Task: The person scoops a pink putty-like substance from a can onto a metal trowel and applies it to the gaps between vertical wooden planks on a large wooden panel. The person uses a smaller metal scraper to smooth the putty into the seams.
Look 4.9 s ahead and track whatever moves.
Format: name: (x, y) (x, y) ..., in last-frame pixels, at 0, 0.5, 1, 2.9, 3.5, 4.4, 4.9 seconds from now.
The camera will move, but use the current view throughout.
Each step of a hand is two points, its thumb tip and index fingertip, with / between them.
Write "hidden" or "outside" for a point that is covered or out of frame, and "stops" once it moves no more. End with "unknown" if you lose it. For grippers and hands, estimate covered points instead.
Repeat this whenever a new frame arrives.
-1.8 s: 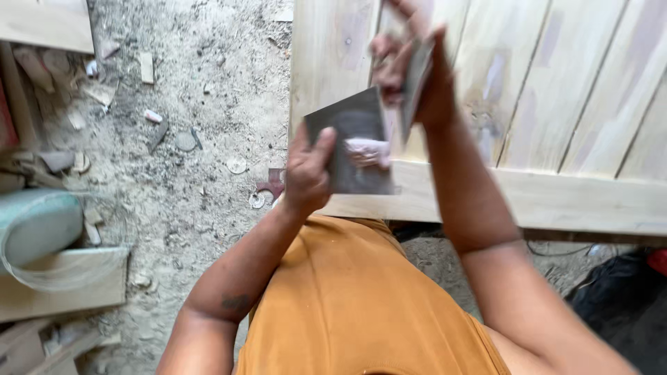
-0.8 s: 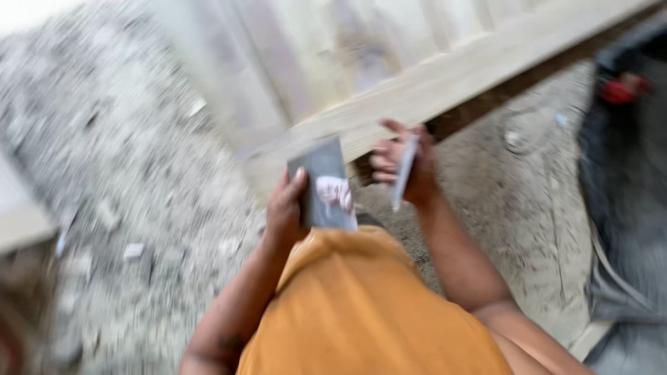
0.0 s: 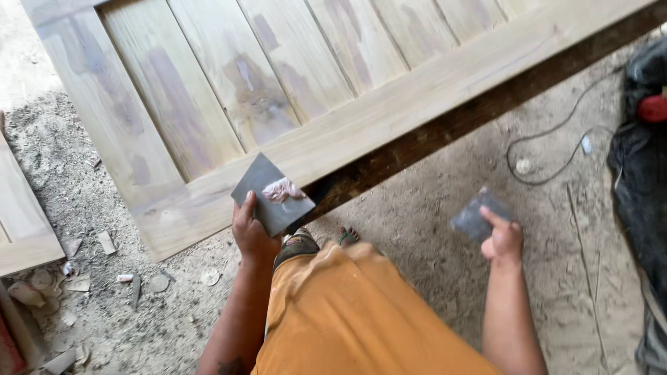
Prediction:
large metal putty plate: (272, 194) (291, 127) (357, 93) (338, 5) (331, 1) outside outside
small metal scraper: (482, 216) (414, 161) (441, 75) outside outside outside outside
left hand: (253, 195)/(258, 182) (269, 125)/(271, 112) (338, 86)/(351, 85) (319, 19)/(325, 5) (314, 17)/(320, 1) (349, 1)/outside (325, 11)/(325, 1)
right hand: (481, 206)/(484, 195) (414, 163)/(413, 156) (440, 77)/(437, 66) outside outside outside unknown

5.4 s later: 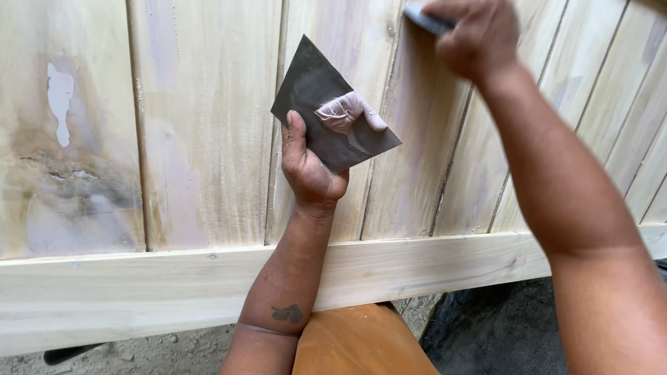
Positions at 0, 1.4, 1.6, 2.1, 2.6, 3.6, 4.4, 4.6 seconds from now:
large metal putty plate: (329, 107) (454, 303) (450, 313) (480, 320) (388, 270) (310, 226) (357, 214) (346, 211)
small metal scraper: (427, 18) (495, 258) (436, 296) (545, 362) (481, 229) hidden (434, 230) (416, 231)
left hand: (289, 114)/(305, 90) (444, 288)/(451, 264) (437, 313)/(446, 281) (461, 335)/(471, 304) (370, 276)/(381, 251) (277, 226)/(292, 211) (311, 207)/(330, 180) (307, 206)/(320, 181)
right hand: (450, 13)/(429, 11) (539, 239)/(486, 201) (436, 278)/(427, 241) (528, 364)/(544, 372) (484, 228)/(486, 229) unknown

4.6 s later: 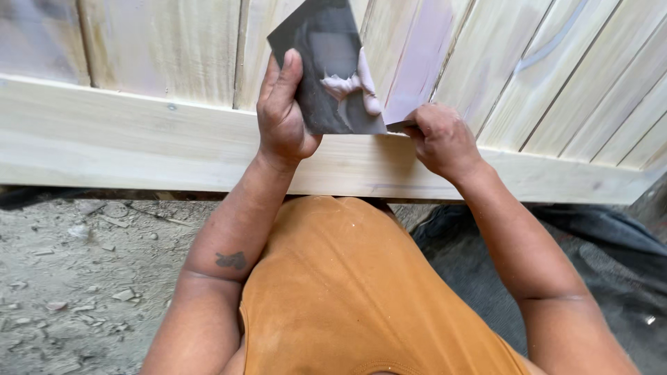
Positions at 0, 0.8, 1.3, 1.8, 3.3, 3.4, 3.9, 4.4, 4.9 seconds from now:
large metal putty plate: (329, 71) (303, 61) (408, 132) (329, 132) (343, 119) (319, 120) (330, 131) (414, 164) (467, 238)
small metal scraper: (401, 127) (431, 104) (455, 85) outside outside outside (424, 133) (494, 202) (515, 196)
left hand: (286, 55)/(305, 29) (265, 50)/(287, 29) (383, 109)/(397, 90) (293, 122)/(312, 97) (307, 128)/(311, 89) (282, 129)/(288, 94) (291, 137)/(303, 106) (374, 186)/(380, 158) (468, 220)/(478, 198)
right hand: (407, 129)/(411, 130) (475, 3)/(479, 4) (447, 77)/(437, 88) outside outside outside (423, 136)/(415, 139) (469, 213)/(499, 203) (561, 181)/(513, 138)

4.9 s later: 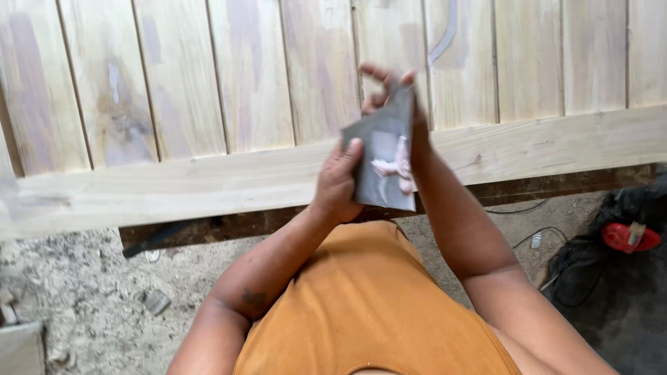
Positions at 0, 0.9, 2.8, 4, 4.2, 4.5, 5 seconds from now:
large metal putty plate: (381, 161) (365, 148) (335, 26) (372, 21) (372, 12) (334, 13) (282, 141)
small metal scraper: (402, 112) (433, 176) hidden (451, 19) outside (420, 15) outside
left hand: (358, 139)/(372, 126) (347, 143)/(354, 127) (312, 34)/(311, 20) (355, 36)/(354, 22) (359, 20)/(361, 10) (321, 26)/(316, 18) (272, 143)/(272, 138)
right hand: (412, 78)/(366, 73) (429, 186)/(417, 179) unknown

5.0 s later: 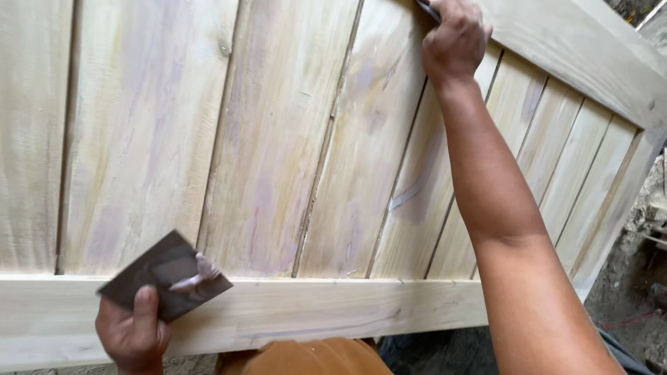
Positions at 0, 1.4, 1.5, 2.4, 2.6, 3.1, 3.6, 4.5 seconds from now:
large metal putty plate: (169, 277) (206, 328) (251, 320) outside (202, 353) (193, 121) (202, 105) (217, 112)
small metal scraper: (429, 10) (359, 237) (356, 302) (362, 319) (430, 246) (436, 90) (428, 82) (428, 78)
left hand: (150, 285)/(153, 265) (174, 342)/(181, 309) (220, 333)/(225, 304) outside/(225, 353) (162, 357)/(193, 319) (157, 129)/(185, 106) (176, 106)/(198, 80) (187, 110)/(225, 107)
right hand: (454, 31)/(435, 7) (374, 242)/(357, 228) (363, 309)/(362, 295) (364, 316)/(363, 287) (443, 250)/(432, 226) (437, 84)/(429, 87) (427, 76)/(418, 88) (428, 77)/(420, 86)

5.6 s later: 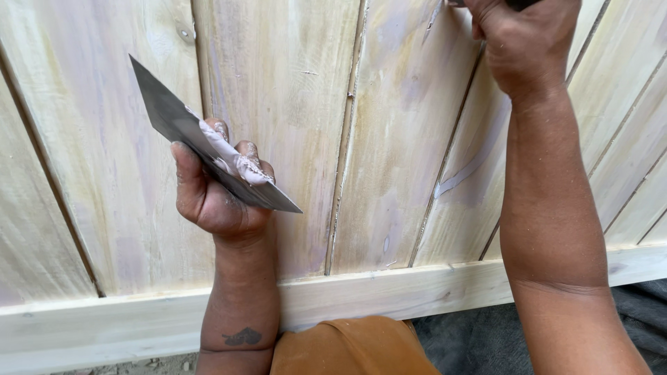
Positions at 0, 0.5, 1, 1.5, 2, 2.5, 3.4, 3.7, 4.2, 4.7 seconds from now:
small metal scraper: (500, 3) (491, 15) outside (477, 23) outside (492, 11) outside outside outside outside
right hand: outside (455, 27)/(458, 33) outside/(467, 14) (445, 34)/(449, 41) outside/(466, 10) (456, 31)/(462, 28) (469, 3)/(468, 2) (466, 8)/outside outside outside

